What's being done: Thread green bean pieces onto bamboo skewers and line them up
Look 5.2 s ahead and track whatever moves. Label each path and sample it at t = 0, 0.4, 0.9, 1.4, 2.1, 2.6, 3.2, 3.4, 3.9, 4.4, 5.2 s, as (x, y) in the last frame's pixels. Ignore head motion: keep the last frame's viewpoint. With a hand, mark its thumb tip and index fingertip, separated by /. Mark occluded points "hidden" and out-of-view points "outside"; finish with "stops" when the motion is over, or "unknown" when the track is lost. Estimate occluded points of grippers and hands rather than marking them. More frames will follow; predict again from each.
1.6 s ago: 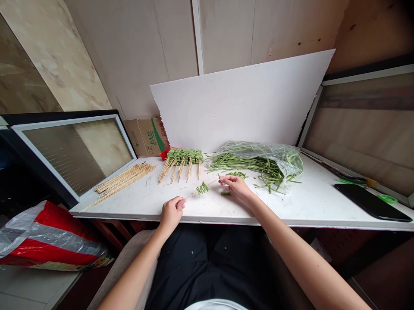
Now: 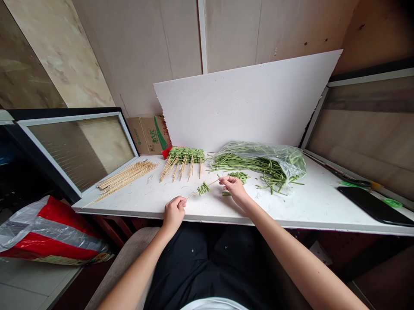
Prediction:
green bean piece: (219, 178) (210, 185) (207, 182) (207, 182) (209, 184) stops
green bean piece: (226, 195) (226, 195) (226, 195) (220, 194) (221, 177) stops
right hand: (219, 178)/(220, 184) (212, 184)/(213, 188) (220, 186)/(221, 188) (222, 195)/(221, 195) (223, 178)/(224, 181) (222, 178)/(224, 181) (224, 176)/(224, 181) (223, 177)/(223, 181) (223, 177)/(222, 181) (222, 178)/(224, 183) (220, 180)/(222, 185)

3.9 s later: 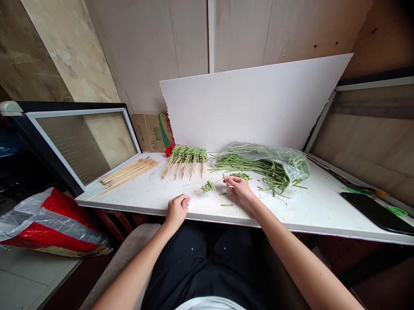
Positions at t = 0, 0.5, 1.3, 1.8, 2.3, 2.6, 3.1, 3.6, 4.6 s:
green bean piece: (224, 177) (224, 178) (223, 179) (221, 178) (221, 178) (220, 180) (215, 186) (216, 246) hidden
right hand: (225, 177)/(225, 181) (225, 177)/(226, 183) (223, 180)/(224, 185) (223, 180)/(223, 182) (222, 181)/(223, 184) (222, 182)/(223, 185) (217, 186)/(216, 189) (222, 184)/(221, 182) (205, 249)/(202, 252)

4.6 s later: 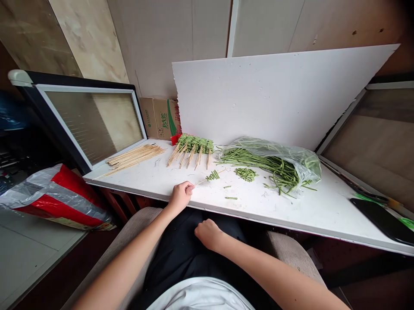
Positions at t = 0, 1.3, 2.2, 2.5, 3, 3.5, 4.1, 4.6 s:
green bean piece: hidden (228, 174) (248, 170) hidden hidden hidden hidden hidden
short green bean piece: (227, 187) (227, 187) (227, 187) (227, 186) (230, 169) stops
right hand: (205, 236)/(202, 239) (229, 171)/(229, 173) (247, 172)/(246, 171) (229, 185)/(228, 185) (231, 173)/(230, 169) (233, 171)/(230, 172) stops

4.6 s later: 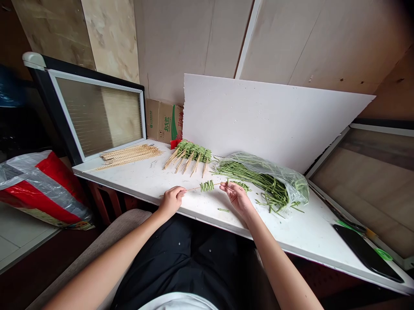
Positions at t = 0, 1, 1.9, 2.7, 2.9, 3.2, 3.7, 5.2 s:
short green bean piece: (227, 183) (225, 184) (227, 183) (226, 183) (226, 183) (226, 183) (226, 183) (214, 181)
right hand: (229, 184)/(226, 185) (228, 185)/(226, 185) (229, 183)/(227, 183) (229, 182)/(226, 183) (229, 182)/(226, 184) (229, 183)/(226, 185) (228, 183)/(225, 187) (220, 184)/(216, 186)

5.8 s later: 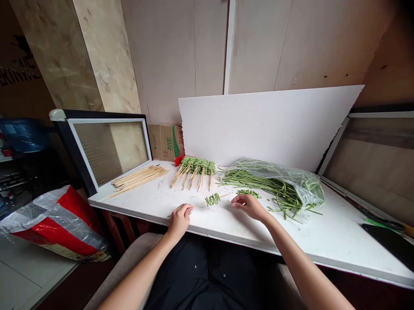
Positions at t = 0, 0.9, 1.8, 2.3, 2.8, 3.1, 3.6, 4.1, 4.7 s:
green bean piece: (234, 204) (233, 197) (233, 196) (231, 196) (232, 196) (231, 196) (230, 196) (229, 195) (231, 199)
left hand: (189, 208)/(193, 209) (189, 209)/(193, 211) (189, 209)/(193, 211) (186, 212)/(194, 211) (187, 210)/(194, 211) (188, 210)/(193, 211) (185, 212)/(193, 211) (184, 213)/(192, 211) (183, 216)/(192, 214)
right hand: (231, 204)/(232, 205) (235, 197)/(230, 200) (236, 195)/(230, 199) (234, 197)/(230, 200) (234, 196)/(232, 199) (233, 196)/(231, 199) stops

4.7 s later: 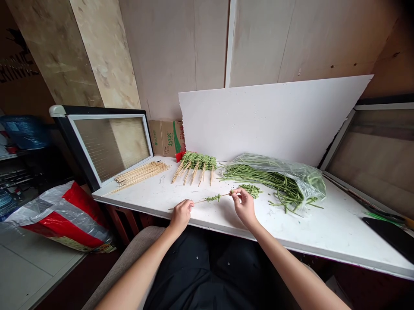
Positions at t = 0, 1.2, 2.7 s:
green bean piece: (232, 193) (229, 192) (222, 197)
right hand: (232, 191)/(232, 195) (231, 191)/(228, 197) (222, 195)/(223, 204)

